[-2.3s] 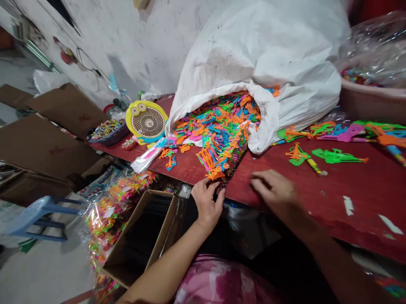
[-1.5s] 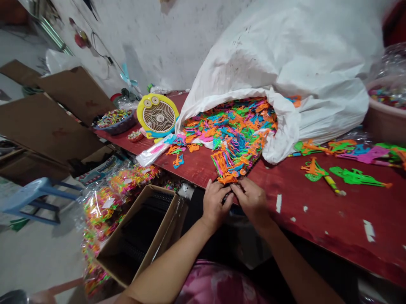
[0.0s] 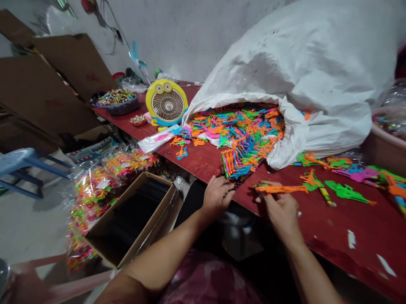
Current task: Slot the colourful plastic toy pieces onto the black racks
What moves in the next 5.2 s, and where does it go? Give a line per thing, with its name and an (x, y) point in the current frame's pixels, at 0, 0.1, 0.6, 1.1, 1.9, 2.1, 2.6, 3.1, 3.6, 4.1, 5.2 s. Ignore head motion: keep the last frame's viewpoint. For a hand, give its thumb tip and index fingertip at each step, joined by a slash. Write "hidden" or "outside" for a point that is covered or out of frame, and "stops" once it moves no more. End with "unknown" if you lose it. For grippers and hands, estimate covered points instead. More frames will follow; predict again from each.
orange toy helicopter whistle: (278, 189) (274, 195) (247, 197) (242, 183) (246, 184) (244, 183) (247, 184) (246, 185) (240, 179) (237, 170) hidden
left hand: (234, 193)/(235, 187) (233, 193)/(234, 187) (231, 198)/(234, 193) (231, 197)/(233, 194) (229, 198)/(232, 194) (228, 198)/(232, 194) (227, 198)/(232, 193) (227, 198)/(228, 194) (238, 181)/(236, 181) (239, 176)/(232, 178) (237, 173)/(231, 165)
right hand: (259, 190)/(258, 189) (259, 192)/(256, 189) (243, 195)/(239, 190) (238, 189)/(240, 194) (237, 189)/(241, 189) (236, 189)/(240, 192) (238, 189)/(242, 190) (239, 188)/(244, 196) (237, 187)/(236, 191) (235, 184)/(235, 188) (236, 186)/(235, 184)

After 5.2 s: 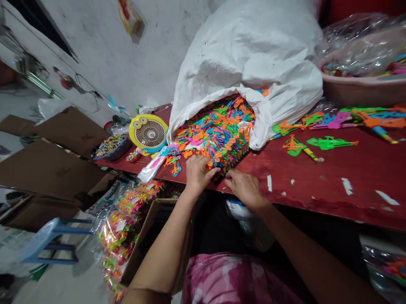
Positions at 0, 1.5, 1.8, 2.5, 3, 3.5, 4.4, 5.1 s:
black rack filled with colourful toys: (227, 150) hidden hidden hidden (254, 154) (236, 153) (230, 154) (231, 152)
orange toy helicopter whistle: hidden hidden hidden hidden (273, 168) (245, 169) (230, 167) (234, 165)

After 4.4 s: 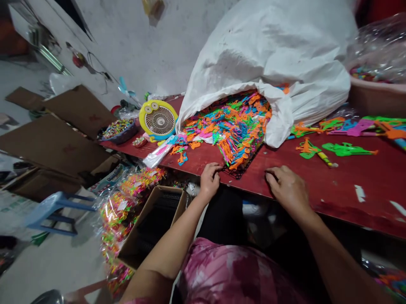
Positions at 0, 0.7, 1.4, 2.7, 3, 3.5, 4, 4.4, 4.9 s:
black rack filled with colourful toys: (241, 149) (243, 147) (244, 147) (256, 151) (257, 150) (253, 149) (252, 147) (244, 142) (241, 145)
orange toy helicopter whistle: (240, 161) (235, 163) (239, 163) (257, 167) (257, 166) (254, 164) (254, 163) (236, 160) (223, 153)
green and orange toy helicopter whistle: (313, 152) (313, 152) (313, 152) (313, 152) (313, 152) (313, 152) (296, 157) (290, 174) (284, 173)
left hand: (217, 173)/(224, 169) (219, 178)/(229, 171) (225, 182)/(232, 173) (242, 173)/(240, 172) (241, 171)/(240, 171) (247, 178)/(234, 161) (260, 174)/(231, 152) (243, 168)/(233, 150) (225, 172)/(219, 160)
right hand: (269, 173)/(266, 172) (266, 174)/(266, 172) (259, 178)/(258, 175) (261, 171)/(266, 178) (261, 172)/(263, 174) (296, 167)/(295, 165) (309, 167)/(311, 168) (314, 178)/(312, 179) (261, 175)/(263, 173)

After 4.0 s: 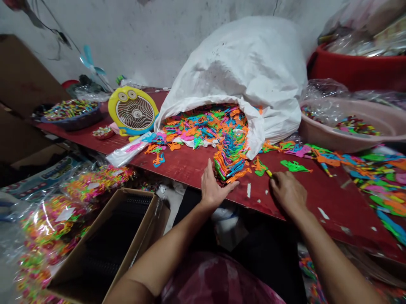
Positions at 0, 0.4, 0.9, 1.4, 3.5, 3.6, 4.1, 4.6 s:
black rack filled with colourful toys: (231, 157) (225, 151) (221, 153) (221, 151) (220, 147) stops
orange toy helicopter whistle: (239, 175) (222, 170) (210, 162) (210, 162) (210, 162) (210, 162) (207, 157) (205, 155)
green and orange toy helicopter whistle: (262, 169) (257, 183) (254, 182) (223, 174) (203, 169) (201, 169) (191, 161) (192, 164)
left hand: (236, 183)/(212, 159) (222, 176)/(215, 157) (204, 178)/(200, 165) (202, 183)/(205, 178) unknown
right hand: (272, 179)/(272, 179) (274, 188)/(273, 189) (237, 184)/(238, 182) (217, 176)/(220, 179) (216, 172)/(213, 172) (214, 173)/(212, 173) (213, 174)/(208, 170) (221, 169)/(218, 166)

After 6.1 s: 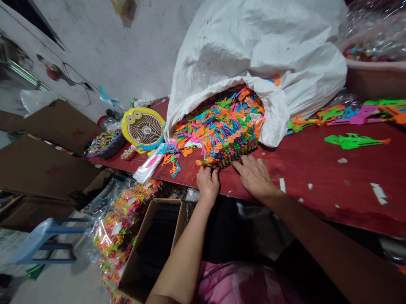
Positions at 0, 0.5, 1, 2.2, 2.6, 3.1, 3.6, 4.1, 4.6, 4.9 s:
black rack filled with colourful toys: (231, 142) (233, 144) (247, 152) (252, 152) (259, 153) (261, 156) (268, 158) (268, 160) (269, 160) (264, 161)
orange toy helicopter whistle: (209, 158) (222, 166) (254, 176) (264, 172) (278, 172) (287, 161) (286, 155) (288, 153) (287, 151) (285, 158)
green and orange toy helicopter whistle: (206, 164) (216, 172) (242, 187) (316, 163) stops
left hand: (215, 169)/(216, 168) (225, 175)/(226, 176) (256, 193)/(256, 192) (259, 194)/(257, 187) (272, 202)/(272, 195) (249, 163)/(249, 147) (279, 148)/(287, 132) (278, 146)/(284, 132) (277, 149)/(281, 136) (272, 149)/(282, 134)
right hand: (241, 169)/(233, 165) (233, 174)/(232, 171) (252, 187)/(250, 183) (317, 164)/(323, 156) (268, 178)/(271, 176) (274, 166)/(274, 171) (276, 160)/(281, 166) (279, 157)/(278, 159) (278, 155)/(278, 157) (278, 161)/(273, 161)

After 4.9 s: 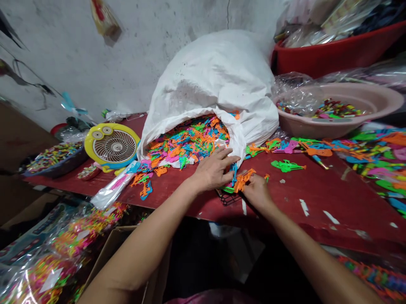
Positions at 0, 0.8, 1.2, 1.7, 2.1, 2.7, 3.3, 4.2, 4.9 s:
black rack filled with colourful toys: (228, 182) (220, 182) (222, 181) (204, 181) (198, 170) (198, 169) (199, 171) (195, 169) (192, 171)
orange toy helicopter whistle: (244, 179) (239, 176) (250, 165) (250, 169) (249, 177) stops
left hand: (233, 172)/(240, 160) (227, 174)/(233, 158) (228, 175)/(232, 158) (205, 177)/(226, 164) (191, 190)/(180, 178) (196, 191)/(192, 187) (196, 188)/(193, 184) (204, 191)/(193, 187) (194, 189)/(187, 177)
right hand: (239, 182)/(236, 181) (238, 183)/(240, 185) (250, 175)/(255, 179) (252, 177)/(259, 179) (253, 177)/(255, 170) (204, 188)/(210, 177) (206, 186)/(210, 176) (203, 187)/(207, 181) (240, 175)/(243, 175)

